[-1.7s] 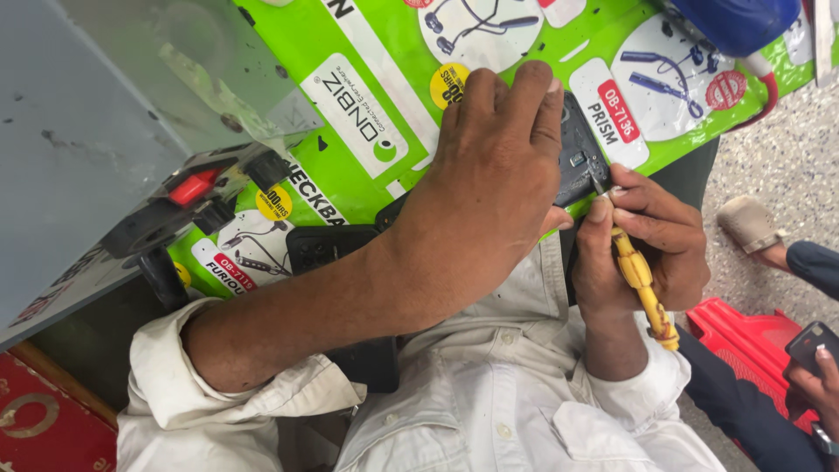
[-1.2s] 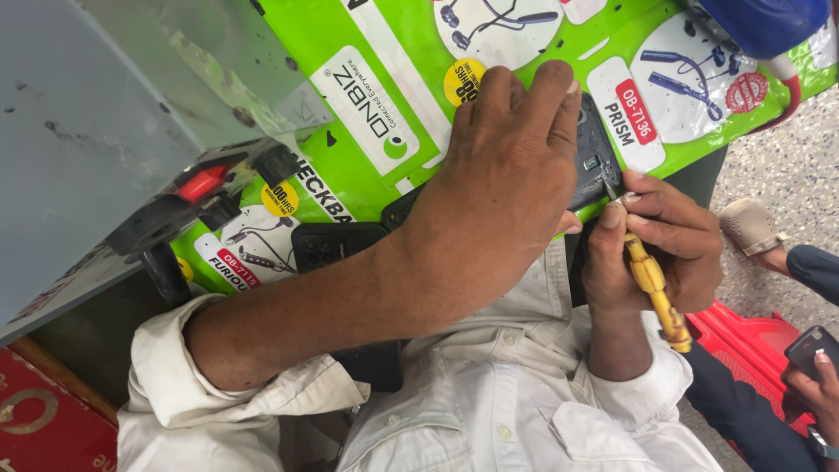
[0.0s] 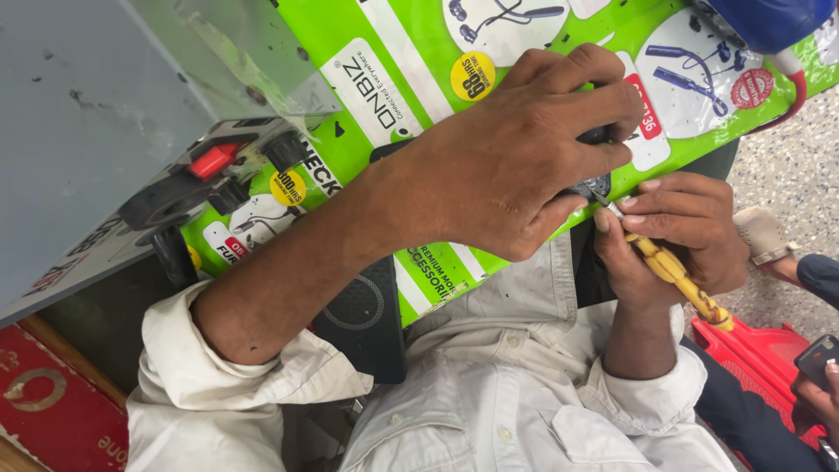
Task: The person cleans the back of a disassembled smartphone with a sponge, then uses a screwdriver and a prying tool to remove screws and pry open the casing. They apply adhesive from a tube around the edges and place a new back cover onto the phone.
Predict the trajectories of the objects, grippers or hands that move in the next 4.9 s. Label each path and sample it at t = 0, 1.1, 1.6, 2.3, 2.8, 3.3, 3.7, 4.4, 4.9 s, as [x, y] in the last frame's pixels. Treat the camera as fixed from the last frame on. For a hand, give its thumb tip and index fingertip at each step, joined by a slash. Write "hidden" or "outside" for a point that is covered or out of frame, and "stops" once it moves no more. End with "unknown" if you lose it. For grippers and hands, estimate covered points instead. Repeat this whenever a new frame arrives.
disassembled black smartphone: [587, 177] [576, 179] [575, 167] [584, 165] [581, 147] [568, 138] [561, 179] [550, 204] [551, 209]
yellow screwdriver: [663, 265] [813, 220] outside stops
metal prying tool with orange and black grip: hidden hidden hidden outside [716, 232] [681, 244] [649, 218] [629, 235] [626, 229]
left hand: [570, 213]/[615, 167] [581, 232]/[627, 133] [577, 204]/[632, 122] [589, 201]/[639, 127] [588, 188]/[630, 62] [594, 176]/[590, 15] [561, 201]/[528, 48] [524, 155]/[525, 136] [532, 155]/[533, 151]
right hand: [602, 202]/[639, 218] [721, 128]/[725, 144] unknown

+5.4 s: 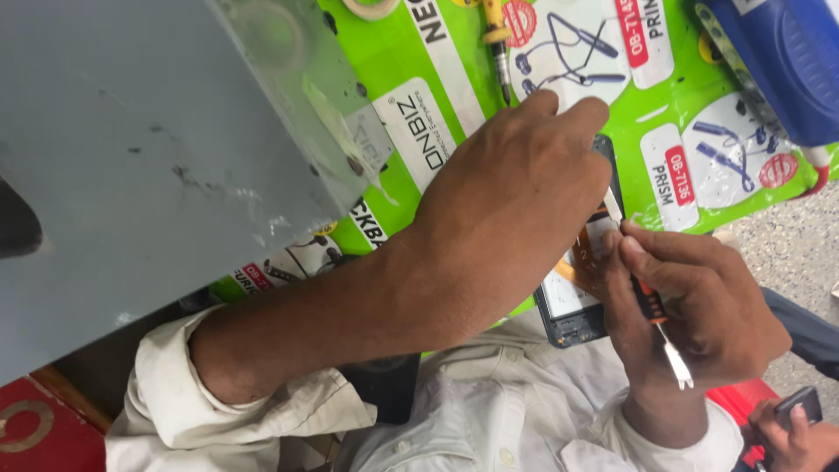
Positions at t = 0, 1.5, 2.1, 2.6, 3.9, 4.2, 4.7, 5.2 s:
metal prying tool with orange and black grip: [648, 291] [674, 269] [643, 302] [648, 291] [642, 284] stops
right hand: [609, 249]/[631, 271] [632, 239]/[649, 242] [613, 265]/[623, 248] [602, 260]/[625, 254] [597, 256]/[615, 244] [598, 259]/[616, 254] [603, 259]/[621, 250] [602, 253]/[622, 246]

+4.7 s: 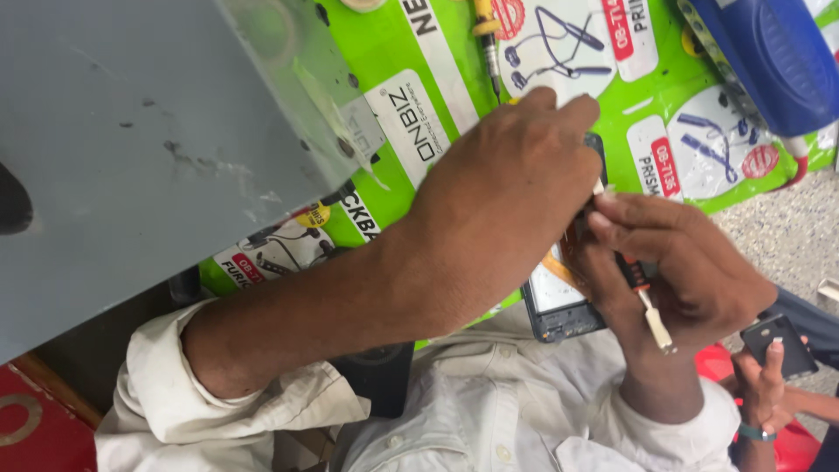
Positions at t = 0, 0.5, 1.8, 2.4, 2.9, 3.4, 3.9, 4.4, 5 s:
metal prying tool with orange and black grip: [633, 271] [633, 275] [686, 312] [639, 308] [642, 290] [627, 283] [630, 269] [631, 281] [624, 282]
left hand: [551, 192]/[552, 188] [549, 190]/[550, 187] [535, 203]/[548, 188] [562, 214]/[546, 218] [552, 207]/[547, 208] [553, 201]/[550, 199] [558, 200]/[557, 193] [548, 196]/[554, 188] [552, 191]/[561, 184]
right hand: [593, 251]/[610, 242] [592, 246]/[611, 239] [655, 283]/[689, 278] [601, 283]/[627, 269] [596, 260]/[624, 251] [585, 236]/[608, 235] [585, 231]/[611, 229] [591, 235]/[615, 247] [582, 235]/[607, 245]

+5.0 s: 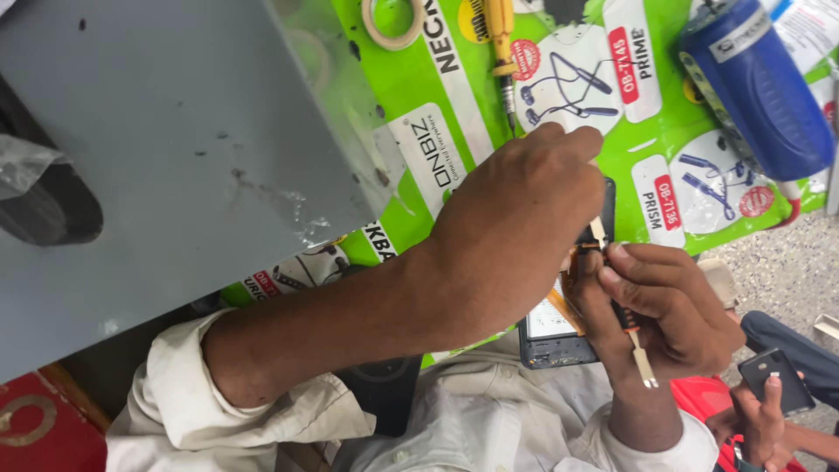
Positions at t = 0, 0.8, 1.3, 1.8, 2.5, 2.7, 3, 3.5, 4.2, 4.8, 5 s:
disassembled black smartphone: [564, 286] [565, 287] [560, 284] [558, 279] [553, 272] [553, 277] [559, 279] [560, 279] [535, 293] stops
metal prying tool with orange and black grip: [625, 309] [625, 300] [626, 305] [618, 282] [739, 296] [723, 319] [630, 338] [627, 310] [663, 324] [671, 295] [679, 292]
left hand: [558, 219]/[567, 212] [569, 217]/[577, 212] [568, 215]/[570, 213] [551, 209]/[558, 201] [554, 213]/[569, 187] [538, 228]/[566, 191] [561, 212]/[571, 195] [570, 230]/[558, 232] [558, 243]/[667, 188] [564, 205]/[706, 101] [560, 205]/[696, 100]
right hand: [585, 262]/[610, 273] [592, 249]/[616, 273] [595, 249]/[617, 276] [586, 241]/[605, 260] [717, 251]/[737, 273] [693, 283]/[721, 299] [602, 306]/[628, 307] [594, 279]/[620, 282] [621, 292]/[641, 276] [624, 282]/[647, 267] [629, 280]/[649, 260]

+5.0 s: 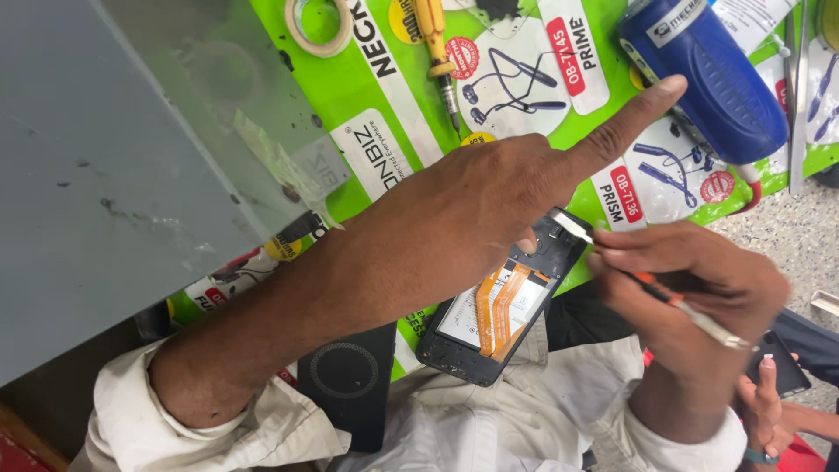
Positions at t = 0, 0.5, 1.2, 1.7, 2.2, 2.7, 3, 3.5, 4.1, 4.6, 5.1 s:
disassembled black smartphone: [505, 291] [506, 292] [497, 295] [504, 296] [505, 301] [509, 299] [507, 301] [563, 219] [547, 271] [552, 271] [555, 271]
metal prying tool with orange and black grip: [653, 283] [652, 280] [622, 272] [638, 342] [611, 346] [603, 335] [601, 348] [669, 316] [662, 327] [607, 290] [619, 317]
left hand: [525, 203]/[641, 87] [535, 211]/[635, 92] [533, 218]/[650, 107] [537, 233]/[557, 226] [558, 231]/[546, 222] [560, 229]/[547, 217] [569, 222]/[544, 207] [575, 254]/[600, 152] [537, 296]/[626, 224] [538, 297]/[618, 223] [539, 296]/[615, 224]
right hand: [604, 274]/[620, 253] [594, 261]/[609, 239] [580, 263]/[591, 245] [595, 318]/[621, 305] [576, 316]/[597, 313] [568, 303]/[589, 308] [570, 309]/[590, 312] [640, 276]/[672, 282] [635, 279]/[664, 304] [593, 295]/[620, 317] [599, 284]/[621, 311]

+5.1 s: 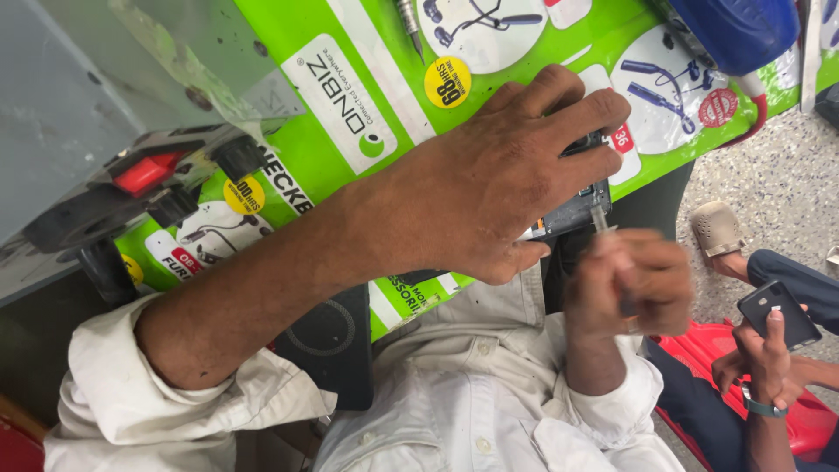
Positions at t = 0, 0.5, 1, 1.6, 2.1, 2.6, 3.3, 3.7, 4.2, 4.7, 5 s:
disassembled black smartphone: [544, 220] [547, 221] [547, 225] [550, 222] [516, 210] [507, 197] [511, 194] [515, 193] [517, 199] [513, 207] [517, 206]
metal prying tool with orange and black grip: [616, 269] [598, 289] [620, 282] [621, 292] outside stops
pale yellow sponge: hidden hidden hidden hidden hidden outside hidden hidden [638, 207] [590, 181] [598, 168]
left hand: [529, 249]/[606, 163] [525, 244]/[599, 164] [528, 247]/[600, 163] [532, 243]/[598, 162] [534, 231]/[599, 151] [533, 223]/[594, 138] [534, 219]/[603, 131] [532, 222]/[605, 125] [530, 233]/[608, 124] [535, 235]/[628, 120] [536, 239]/[643, 101]
right hand: [595, 236]/[618, 263] [604, 235]/[630, 267] [609, 239]/[632, 263] [607, 243]/[637, 267] outside unknown

